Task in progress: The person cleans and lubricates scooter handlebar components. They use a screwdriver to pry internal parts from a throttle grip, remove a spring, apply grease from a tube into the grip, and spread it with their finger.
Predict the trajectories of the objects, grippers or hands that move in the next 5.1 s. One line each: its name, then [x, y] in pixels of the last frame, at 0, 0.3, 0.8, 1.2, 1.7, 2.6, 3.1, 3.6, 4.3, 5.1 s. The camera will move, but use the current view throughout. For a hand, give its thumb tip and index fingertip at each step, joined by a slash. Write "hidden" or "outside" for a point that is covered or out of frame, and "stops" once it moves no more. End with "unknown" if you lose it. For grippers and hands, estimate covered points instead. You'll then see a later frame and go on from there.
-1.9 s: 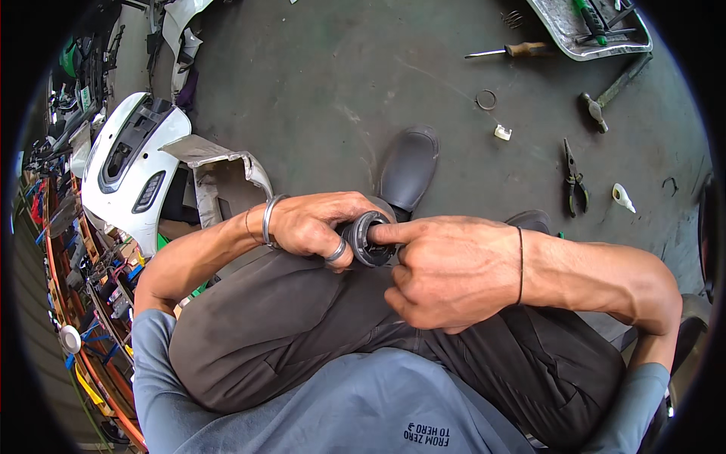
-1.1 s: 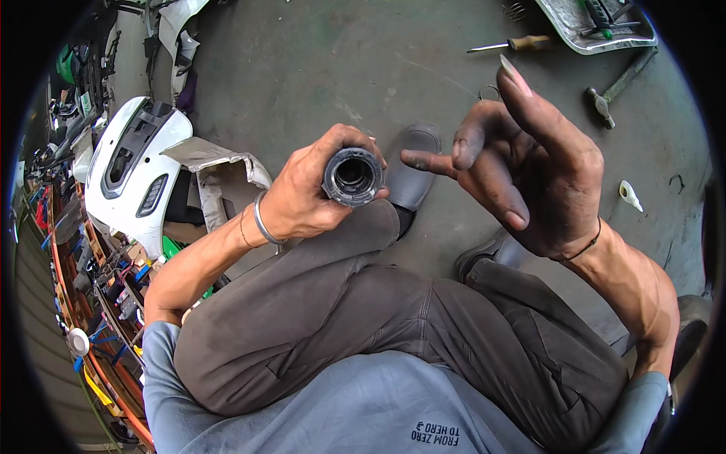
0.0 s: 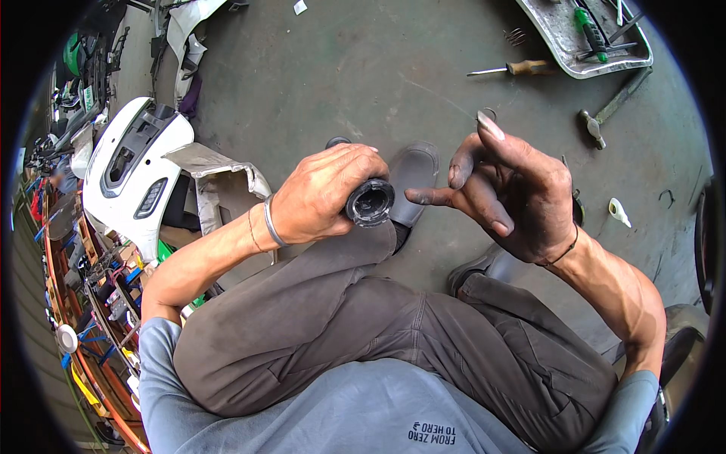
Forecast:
black throttle grip: [365, 195] [364, 186] [361, 174] [369, 160] [376, 161] [426, 160] [418, 162] [437, 173] [473, 158] [433, 134]
small white squeeze tube: [618, 211] [618, 211] [618, 211] [618, 211] [618, 211] [618, 211] [546, 187] [462, 165] [528, 173] [515, 151]
small green tube cap: hidden hidden hidden hidden hidden [560, 256] [560, 256] [567, 236] [582, 180] [568, 149]
left hand: [377, 205]/[381, 176] [377, 206]/[375, 164] [396, 208]/[385, 144] [420, 213]/[413, 147] [415, 201]/[420, 152] [444, 216]/[443, 156] [438, 180]/[452, 137] [459, 184]/[469, 169] [512, 193]/[519, 163] [501, 173]/[507, 138]
right hand: [493, 114]/[454, 184] [419, 246]/[405, 210] [436, 198]/[403, 152] [451, 201]/[411, 155] [477, 171]/[404, 164] [581, 224]/[597, 224] [529, 192]/[543, 177] [545, 229]/[555, 220] [590, 198]/[596, 178] [573, 158]/[580, 133]

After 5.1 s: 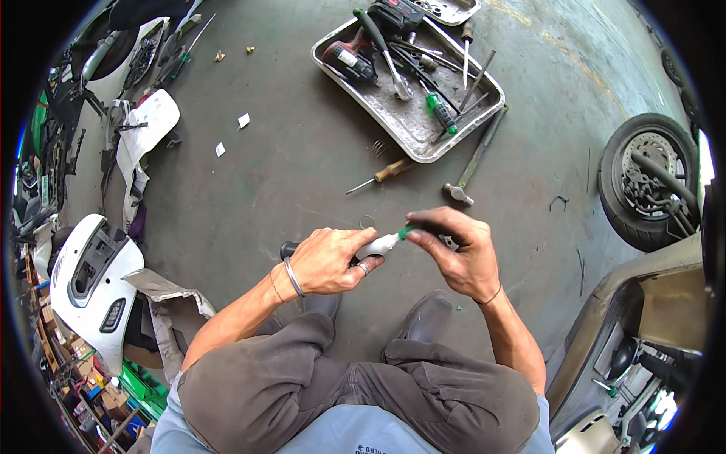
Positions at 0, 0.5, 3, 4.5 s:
black throttle grip: [320, 252] [337, 254] [327, 267] [325, 253]
small white squeeze tube: [378, 246] [375, 236] [349, 251] [413, 147]
small green tube cap: [405, 233] [397, 221] [351, 231] [417, 138]
left hand: [375, 264]/[374, 237] [380, 257]/[373, 239] [359, 267]/[349, 253] [340, 255]/[317, 222]
right hand: [413, 236]/[413, 216] [488, 80]/[498, 77] unknown

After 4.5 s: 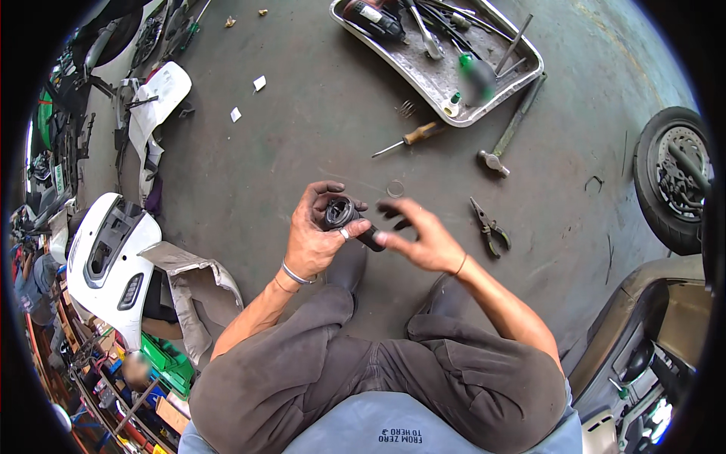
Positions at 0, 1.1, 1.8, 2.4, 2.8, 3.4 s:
black throttle grip: [351, 221] [466, 206] hidden hidden hidden hidden
metal coil spring: [406, 109] [391, 111] hidden hidden hidden hidden
left hand: [367, 223]/[342, 187] [405, 117]/[395, 93] [233, 333]/[228, 335] [135, 324]/[148, 317] [115, 291]/[136, 295] unknown
right hand: [379, 238]/[382, 205] [453, 211]/[452, 202] unknown

